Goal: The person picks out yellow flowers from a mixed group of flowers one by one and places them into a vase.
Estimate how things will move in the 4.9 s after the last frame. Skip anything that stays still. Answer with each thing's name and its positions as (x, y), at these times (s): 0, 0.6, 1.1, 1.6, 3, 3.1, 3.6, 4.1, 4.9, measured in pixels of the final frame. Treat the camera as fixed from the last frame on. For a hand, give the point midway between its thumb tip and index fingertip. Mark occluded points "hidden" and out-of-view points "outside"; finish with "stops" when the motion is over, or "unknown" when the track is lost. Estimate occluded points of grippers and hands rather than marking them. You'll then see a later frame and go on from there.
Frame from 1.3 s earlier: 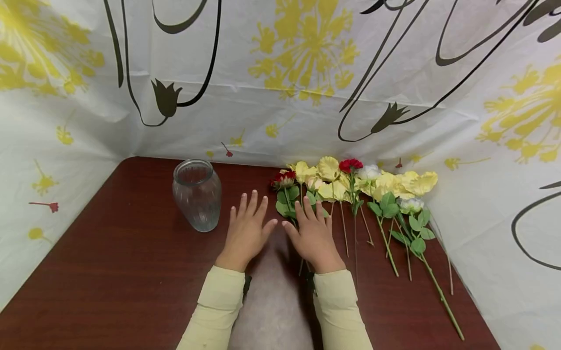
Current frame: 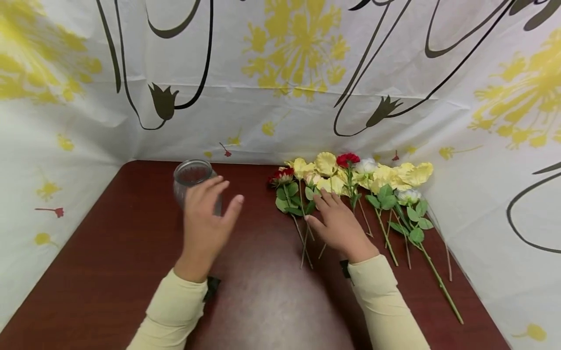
clear glass vase: (195, 191) (200, 197) (200, 198) (201, 201) (206, 208) (205, 208) (210, 210) (218, 212) (226, 215)
yellow flower with stem: (416, 174) (416, 174) (416, 174) (416, 174) (413, 153) (410, 148) (393, 123) (377, 115) (398, 111)
left hand: (240, 189) (196, 178) (196, 179) (196, 184) (203, 192) (204, 192) (207, 194) (216, 197) (226, 199)
right hand: (315, 207) (350, 218) (408, 201) (435, 199) (433, 190) (430, 184) (404, 163) (381, 159) (363, 161)

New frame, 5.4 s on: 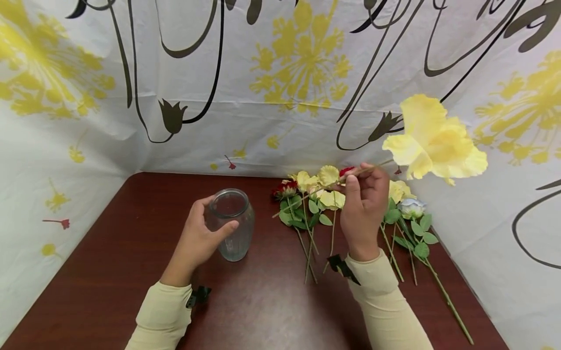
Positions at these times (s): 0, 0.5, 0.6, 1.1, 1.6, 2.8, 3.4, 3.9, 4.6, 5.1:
yellow flower with stem: (436, 142) (421, 167) (415, 165) (427, 173) (365, 158) (289, 175) (267, 176) stops
right hand: (360, 169) (343, 175) (338, 175) (342, 173) (303, 177) (254, 202) (282, 200) (333, 194) (345, 208) (344, 202)

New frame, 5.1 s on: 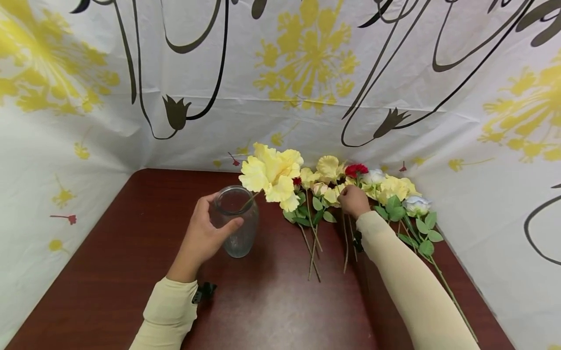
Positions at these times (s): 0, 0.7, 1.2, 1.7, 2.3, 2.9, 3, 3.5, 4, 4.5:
yellow flower with stem: (330, 168) (343, 138) (356, 120) (388, 108) (443, 132) (420, 149) (405, 151) (346, 159) (309, 159) (290, 170)
right hand: (348, 200) (346, 173) (352, 160) (358, 153) (374, 160) (348, 163) (337, 164) (293, 176) (273, 179) (258, 187)

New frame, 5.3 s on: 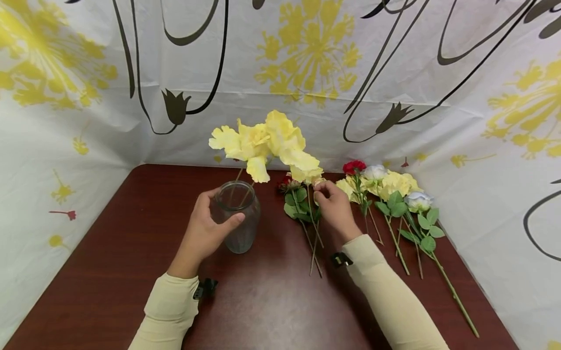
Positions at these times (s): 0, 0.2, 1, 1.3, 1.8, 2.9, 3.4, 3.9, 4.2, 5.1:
yellow flower with stem: (307, 176) (307, 176) (301, 181) (302, 180) (310, 171) (349, 137) (394, 138) (431, 143) (435, 145) (385, 139)
right hand: (318, 192) (331, 193) (317, 197) (315, 201) (319, 196) (336, 166) (359, 167) (373, 164) (369, 162) (328, 162)

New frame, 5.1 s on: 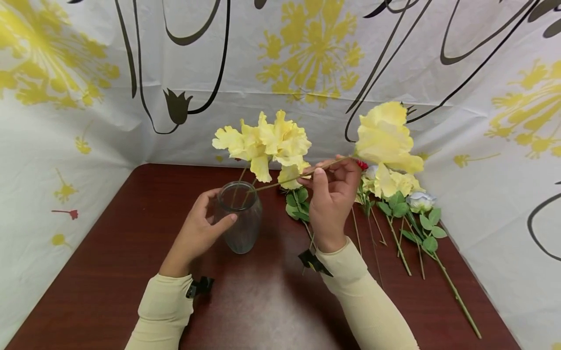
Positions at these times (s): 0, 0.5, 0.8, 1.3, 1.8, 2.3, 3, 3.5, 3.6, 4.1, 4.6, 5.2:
yellow flower with stem: (387, 139) (349, 138) (323, 141) (291, 162) (281, 174) (271, 183) stops
yellow flower with stem: (401, 185) (401, 185) (401, 185) (401, 185) (401, 185) (401, 185) (401, 185) (400, 183) (400, 183) (399, 175) (404, 161) (396, 150)
right hand: (330, 162) (305, 165) (287, 172) (263, 184) (270, 193) (330, 195) (404, 209) (415, 222) (415, 222) (421, 213) (413, 192) (399, 187)

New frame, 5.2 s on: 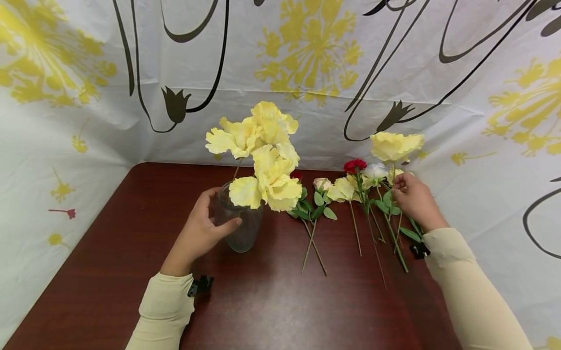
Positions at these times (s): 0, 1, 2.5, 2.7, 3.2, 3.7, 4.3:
yellow flower with stem: (396, 147) (419, 133) (419, 146) (399, 149) (410, 157) (392, 167) (338, 162)
right hand: (398, 185) (390, 168) (359, 164) (346, 167) (353, 173) (336, 173) (298, 176)

